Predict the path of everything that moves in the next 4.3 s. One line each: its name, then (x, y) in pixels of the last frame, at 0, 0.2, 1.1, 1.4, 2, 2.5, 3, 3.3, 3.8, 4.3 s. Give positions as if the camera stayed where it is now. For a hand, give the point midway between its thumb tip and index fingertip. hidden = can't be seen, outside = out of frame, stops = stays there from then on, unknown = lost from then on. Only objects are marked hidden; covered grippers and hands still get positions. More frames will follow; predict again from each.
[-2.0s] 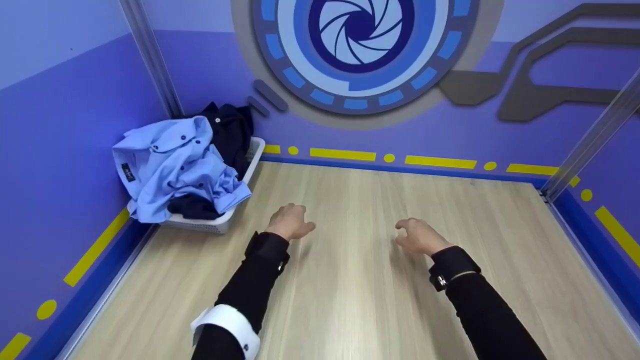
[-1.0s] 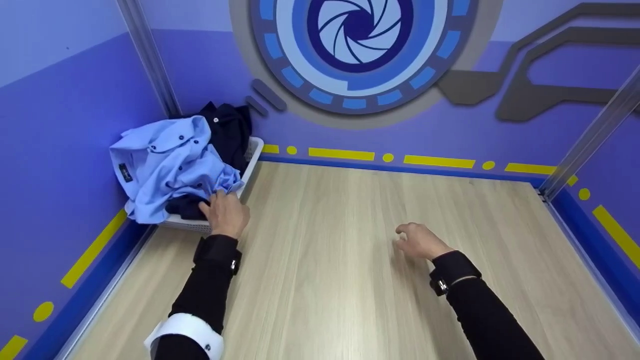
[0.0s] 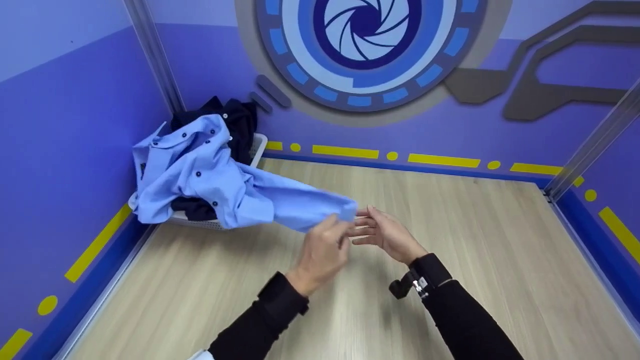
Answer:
light blue button-up shirt: (200, 175) (206, 183) (227, 194) (238, 198) (276, 214) (334, 270) (352, 286) (354, 291) (362, 291) (360, 283)
left hand: (352, 237) (374, 267) (232, 175) (225, 181) (314, 190) (412, 298) (347, 226) (362, 257) (353, 245) (354, 221)
right hand: (362, 216) (351, 221) (393, 245) (406, 263) (387, 258) (371, 249) (376, 262) (375, 269) (406, 231) (387, 251)

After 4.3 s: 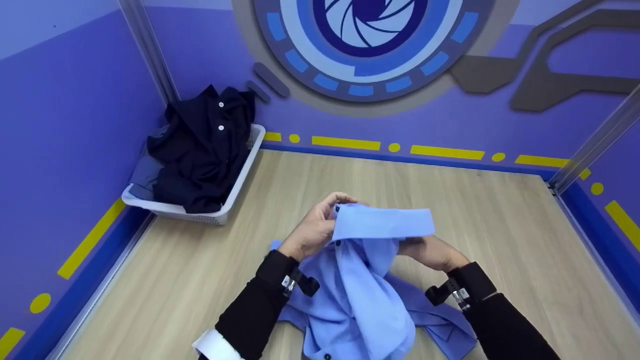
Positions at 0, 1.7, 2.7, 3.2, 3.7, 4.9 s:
light blue button-up shirt: (362, 283) (359, 260) (377, 222) (375, 225) (370, 243) (370, 246)
left hand: (355, 217) (308, 195) (277, 203) (307, 208) (282, 205) (337, 236)
right hand: (389, 248) (423, 229) (473, 193) unknown

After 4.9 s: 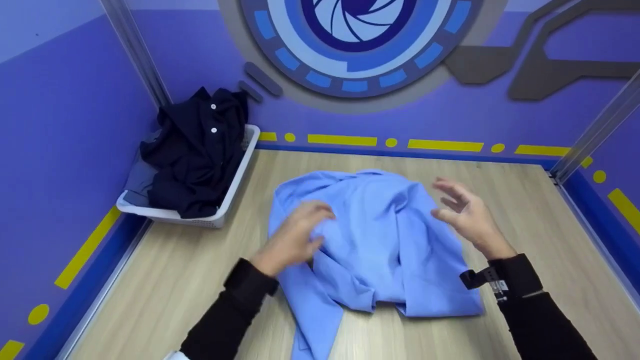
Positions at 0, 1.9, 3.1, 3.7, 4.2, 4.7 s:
light blue button-up shirt: (368, 245) (363, 235) (354, 236) (366, 265) stops
left hand: (334, 236) (285, 209) (264, 200) (292, 275) (278, 269) (266, 238)

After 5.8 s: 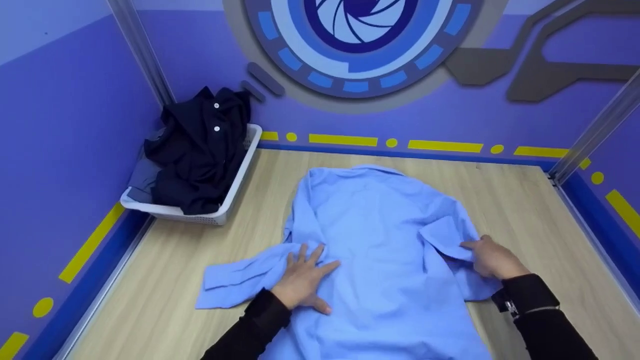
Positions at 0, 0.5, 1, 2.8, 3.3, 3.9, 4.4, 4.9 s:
left hand: (338, 290) (320, 276) (350, 333) (305, 325) (268, 330) (264, 306) (272, 264) (299, 259)

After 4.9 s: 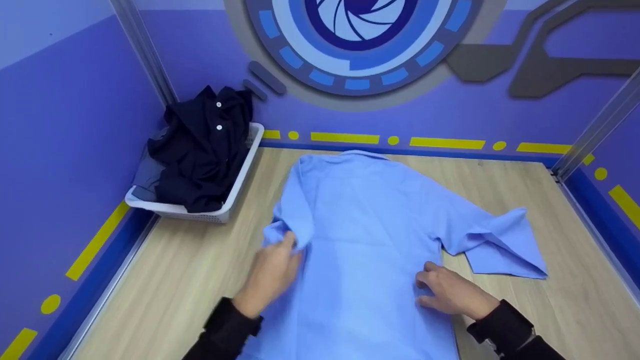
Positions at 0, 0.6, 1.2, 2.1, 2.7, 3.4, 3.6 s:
left hand: (301, 255) (312, 309) (338, 304) (339, 335) (259, 285) (283, 308) (305, 321)
right hand: (421, 300) (398, 305) (369, 301) (379, 331) (385, 328) (441, 226) (456, 215)

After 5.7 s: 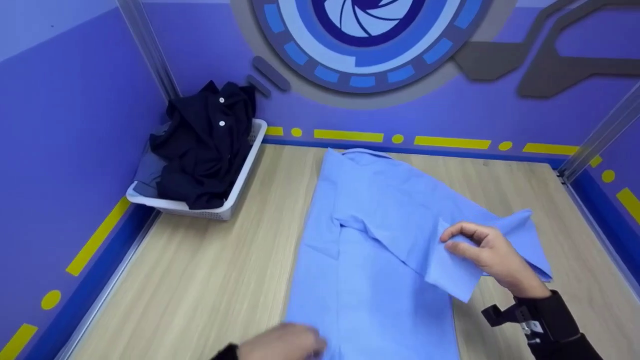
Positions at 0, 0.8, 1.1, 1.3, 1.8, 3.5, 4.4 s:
right hand: (447, 245) (432, 292) (436, 294) (436, 288) (365, 289) (381, 258) (362, 321)

